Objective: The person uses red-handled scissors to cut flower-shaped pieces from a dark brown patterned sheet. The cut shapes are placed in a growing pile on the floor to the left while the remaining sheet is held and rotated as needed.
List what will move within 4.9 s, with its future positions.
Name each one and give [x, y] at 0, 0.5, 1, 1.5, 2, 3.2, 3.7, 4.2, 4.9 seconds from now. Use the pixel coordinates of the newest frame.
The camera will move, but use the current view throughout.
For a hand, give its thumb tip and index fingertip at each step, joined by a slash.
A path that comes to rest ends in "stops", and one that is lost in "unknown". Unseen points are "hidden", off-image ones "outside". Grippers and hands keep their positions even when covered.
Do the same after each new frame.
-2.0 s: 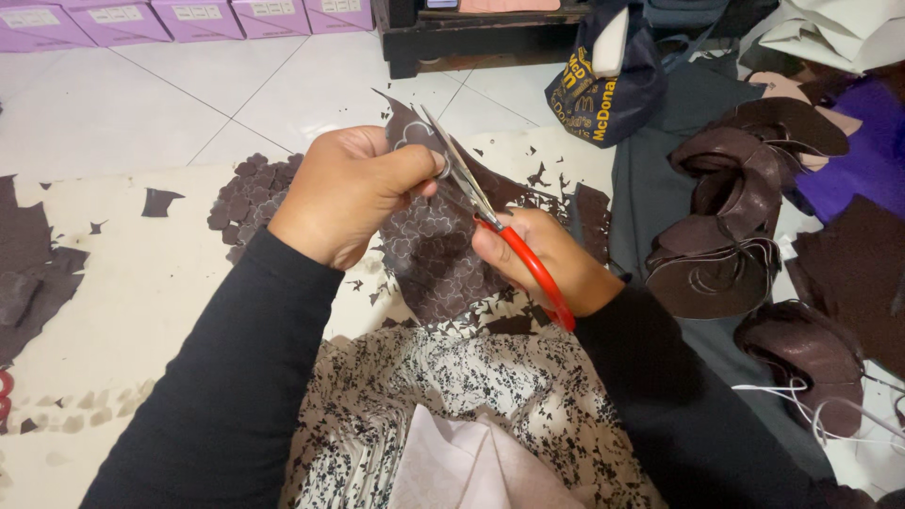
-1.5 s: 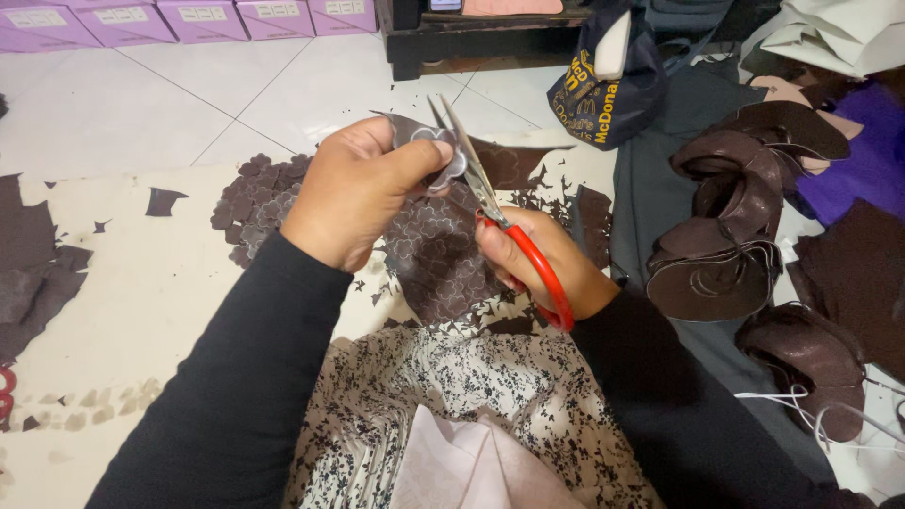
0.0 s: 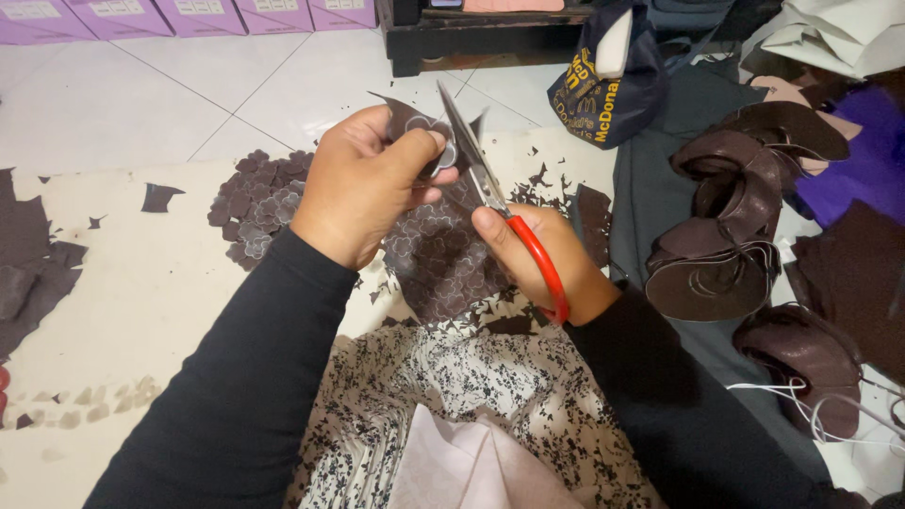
red-handled scissors: [502, 209] [500, 208] [493, 219] [491, 225] [499, 207] [499, 215] [502, 207] [499, 213] [498, 214]
small brown flower cutout: [426, 141] [431, 119] [439, 146] [432, 148] [451, 149] [441, 142] [447, 148] [432, 134] [431, 132]
left hand: [436, 136]/[438, 140] [431, 134]/[430, 142] [436, 151]/[438, 169] [435, 154]/[428, 173] [453, 156]/[456, 161] [445, 142]/[449, 150] [460, 151]/[465, 160] [442, 139]/[450, 151] [443, 139]/[447, 154]
right hand: [484, 215]/[499, 257] [472, 234]/[480, 248] [471, 242]/[486, 264] [471, 239]/[484, 263] [487, 222]/[487, 250] [481, 225]/[484, 253] [490, 217]/[497, 252] [482, 225]/[497, 256] [481, 225]/[501, 256]

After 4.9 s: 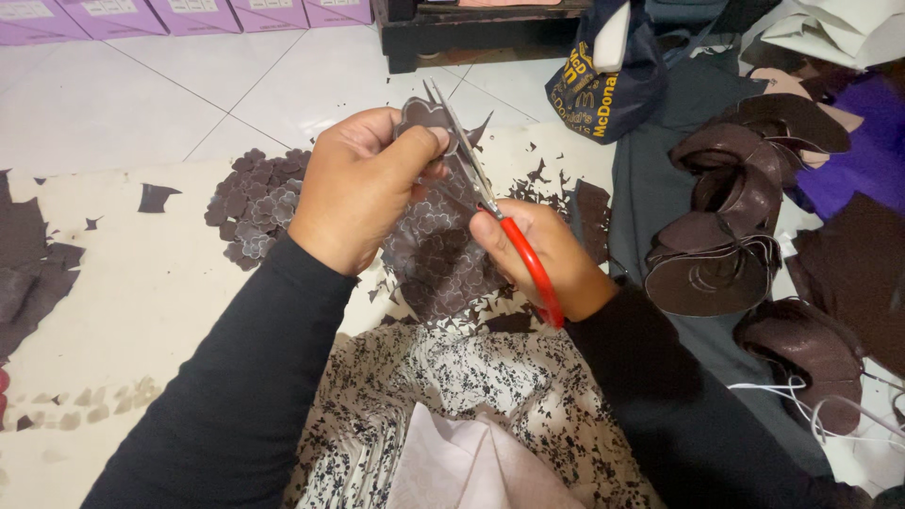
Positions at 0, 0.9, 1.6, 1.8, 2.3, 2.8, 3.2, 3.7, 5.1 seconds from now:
red-handled scissors: [495, 211] [492, 209] [495, 211] [495, 210] [493, 216] [494, 214] [492, 210] [495, 201] [514, 181]
small brown flower cutout: [426, 129] [430, 132] [425, 132] [425, 134] [418, 136] [421, 138] [440, 148] [453, 148] [400, 161]
left hand: [437, 135]/[441, 150] [446, 146]/[452, 152] [443, 145]/[445, 156] [435, 145]/[443, 155] [431, 152]/[435, 167] [431, 144]/[436, 155] [450, 155]/[445, 157] [460, 145]/[453, 152] [386, 145]/[399, 144]
right hand: [477, 222]/[498, 253] [479, 225]/[487, 254] [477, 227]/[498, 253] [482, 228]/[501, 255] [474, 235]/[485, 258] [476, 230]/[492, 258] [482, 224]/[485, 259] [480, 212]/[489, 251] [491, 190]/[493, 231]

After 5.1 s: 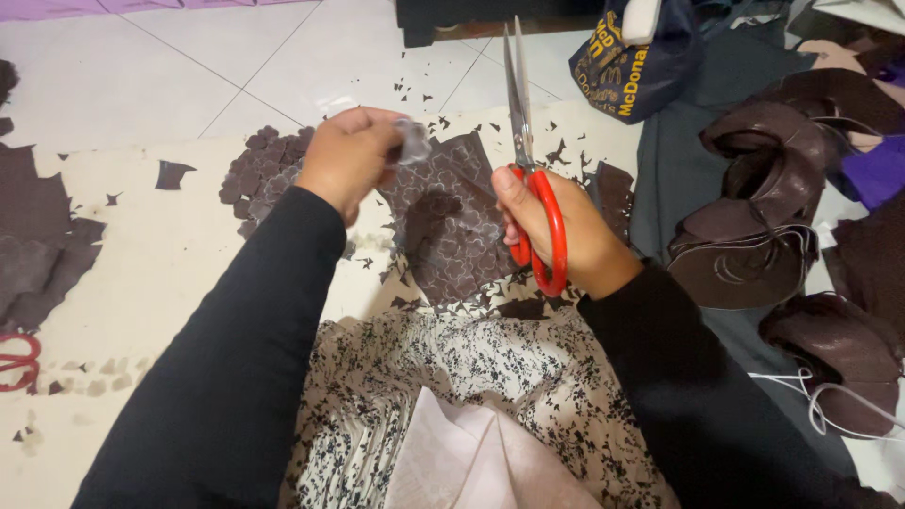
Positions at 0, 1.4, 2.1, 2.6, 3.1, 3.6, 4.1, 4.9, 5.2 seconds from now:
red-handled scissors: [527, 163] [577, 171] [568, 176] [569, 172] [606, 114] [591, 147] [546, 187] [530, 191] [528, 182]
jagged brown piece with flower outline: hidden hidden hidden [476, 231] [544, 130] [512, 147] [496, 97] [494, 100] [484, 96]
left hand: [395, 123]/[409, 122] [455, 258]/[431, 218] [484, 242]/[486, 238] [473, 216]/[465, 206] [517, 136]/[511, 123] [498, 142]/[504, 134] [496, 118]/[486, 108] [500, 116]/[489, 104] [490, 108]/[479, 90]
right hand: [502, 173]/[504, 216] [539, 187]/[553, 220] [525, 201]/[540, 217] [542, 193]/[549, 230] [551, 131]/[572, 138] [541, 171]/[557, 169] [510, 205]/[509, 218] [511, 204]/[495, 225] [516, 196]/[508, 214]

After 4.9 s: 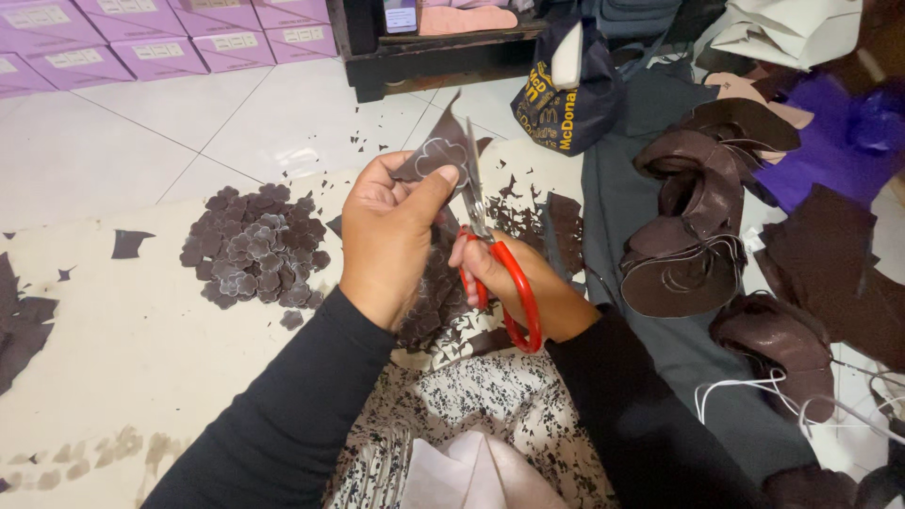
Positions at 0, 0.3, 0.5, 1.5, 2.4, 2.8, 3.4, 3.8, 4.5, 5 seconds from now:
left hand: [447, 170]/[436, 159] [437, 164]/[426, 149] [437, 168]/[426, 151] [446, 168]/[430, 157] [448, 168]/[436, 156] [445, 165]/[431, 151] [435, 167]/[423, 147] [441, 173]/[431, 157] [453, 180]/[439, 175] [454, 178]/[434, 180]
right hand: [467, 246]/[456, 265] [471, 238]/[467, 254] [474, 237]/[455, 229] [483, 242]/[454, 237] [498, 256]/[459, 250] [490, 247]/[461, 246] [484, 253]/[464, 257] [478, 257]/[461, 250] [488, 248]/[466, 240] [481, 241]/[467, 249]

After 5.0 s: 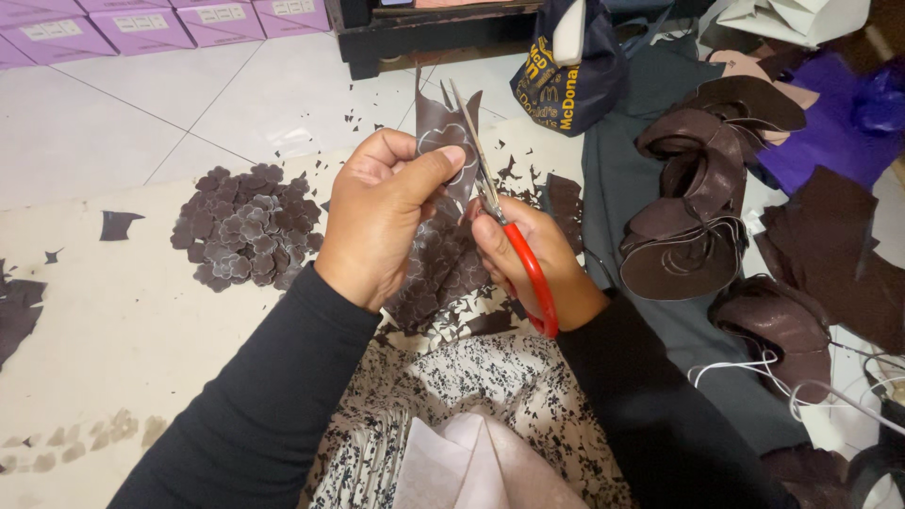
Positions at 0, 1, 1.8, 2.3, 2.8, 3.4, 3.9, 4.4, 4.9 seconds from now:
jagged brown piece with flower outline: [445, 144] [440, 157] [431, 151] [450, 120] [439, 143] [433, 143] [423, 144] stops
left hand: [451, 153]/[431, 155] [444, 151]/[451, 158] [440, 150]/[409, 167] [458, 155]/[474, 160] [445, 153]/[442, 152] [441, 150]/[439, 158] [428, 149]/[424, 154] [438, 153]/[428, 148] [431, 155]/[418, 140]
right hand: [479, 219]/[465, 228] [474, 228]/[464, 231] [468, 225]/[471, 228] [477, 211]/[465, 220] [468, 219]/[458, 220] [479, 218]/[460, 229] [472, 226]/[462, 236] [467, 234]/[459, 229] [469, 240]/[454, 234]

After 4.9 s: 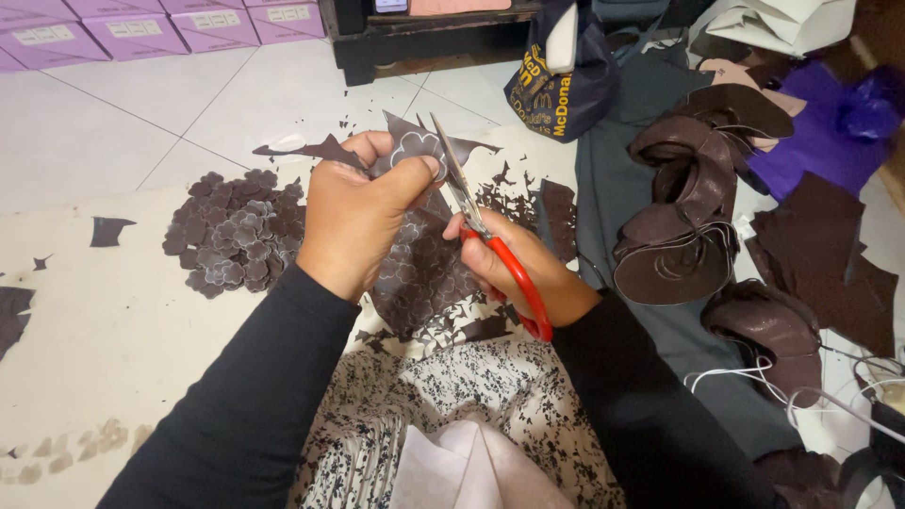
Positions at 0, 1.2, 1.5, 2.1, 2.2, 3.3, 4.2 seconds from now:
left hand: [426, 162]/[413, 147] [428, 164]/[421, 159] [435, 158]/[418, 166] [435, 156]/[418, 163] [428, 154]/[421, 167] [427, 155]/[418, 147] [428, 150]/[435, 155]
right hand: [464, 246]/[449, 240] [460, 244]/[454, 243] [467, 229]/[456, 236] [461, 226]/[452, 239] [459, 229]/[452, 242] [461, 229]/[459, 242] [459, 222]/[454, 242]

